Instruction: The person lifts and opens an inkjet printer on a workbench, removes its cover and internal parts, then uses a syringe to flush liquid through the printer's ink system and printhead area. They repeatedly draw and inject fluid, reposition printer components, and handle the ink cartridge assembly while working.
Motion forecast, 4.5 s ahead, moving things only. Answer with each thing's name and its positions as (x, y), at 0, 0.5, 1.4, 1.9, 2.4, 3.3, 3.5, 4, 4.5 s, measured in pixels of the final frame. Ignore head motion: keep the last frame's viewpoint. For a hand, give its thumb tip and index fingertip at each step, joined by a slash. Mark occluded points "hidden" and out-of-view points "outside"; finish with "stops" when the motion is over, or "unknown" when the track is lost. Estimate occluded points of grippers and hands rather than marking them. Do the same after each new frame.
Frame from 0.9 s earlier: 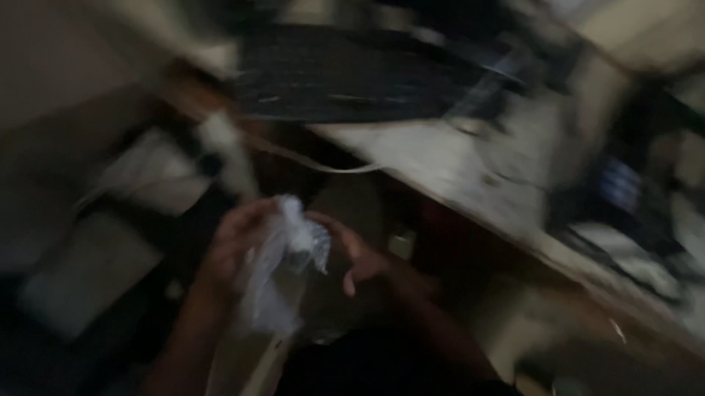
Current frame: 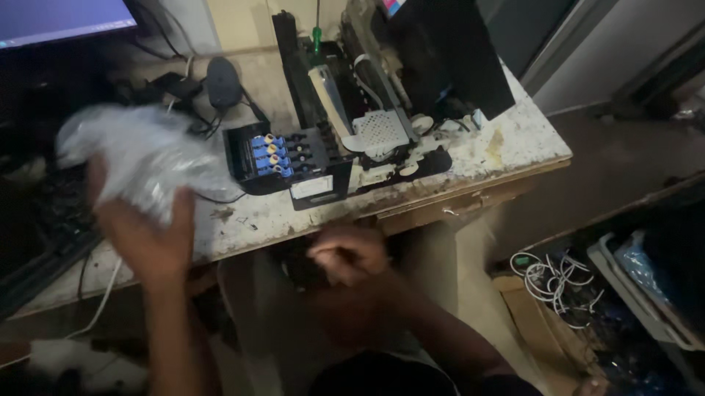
clear bubble wrap sheet: (149, 160) (192, 105) (245, 102) stops
printhead carriage with light grey cover: (378, 130) (378, 130) (365, 94) (353, 73) stops
wooden desk drawer: (454, 207) (454, 207) (454, 207) (468, 204) (468, 205) (497, 237) stops
left hand: (188, 191)/(130, 185) (191, 136)/(165, 117) (355, 115)/(344, 91) (377, 156)/(362, 162) (349, 215)/(346, 209) (341, 231)/(340, 216) (333, 230)/(332, 213) (344, 223)/(341, 212) (345, 216)/(344, 202)
right hand: (320, 253)/(312, 242) (401, 208)/(406, 197) (391, 208)/(397, 204) (391, 216)/(394, 211) (409, 192)/(411, 186) (511, 245)/(525, 265) (506, 227)/(517, 233) (474, 248)/(467, 245) (471, 244)/(455, 239)

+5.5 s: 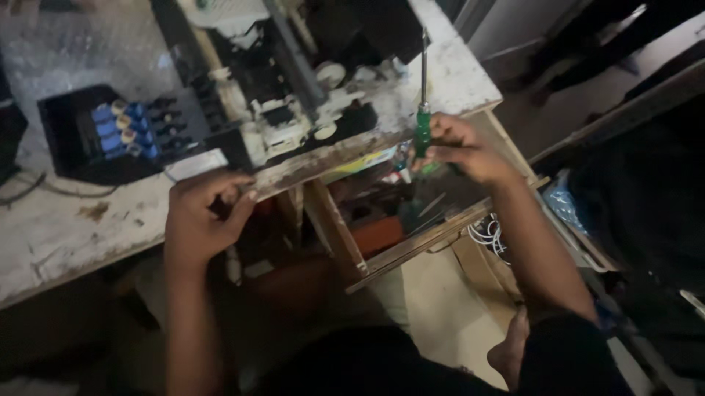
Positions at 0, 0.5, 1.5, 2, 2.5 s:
green-handled screwdriver: (423, 112) (445, 132) (303, 62) (299, 43) (237, 97)
right hand: (427, 157)/(420, 142) (452, 119)/(448, 97) (296, 42)/outside (265, 55)/outside (268, 66)/(269, 48)

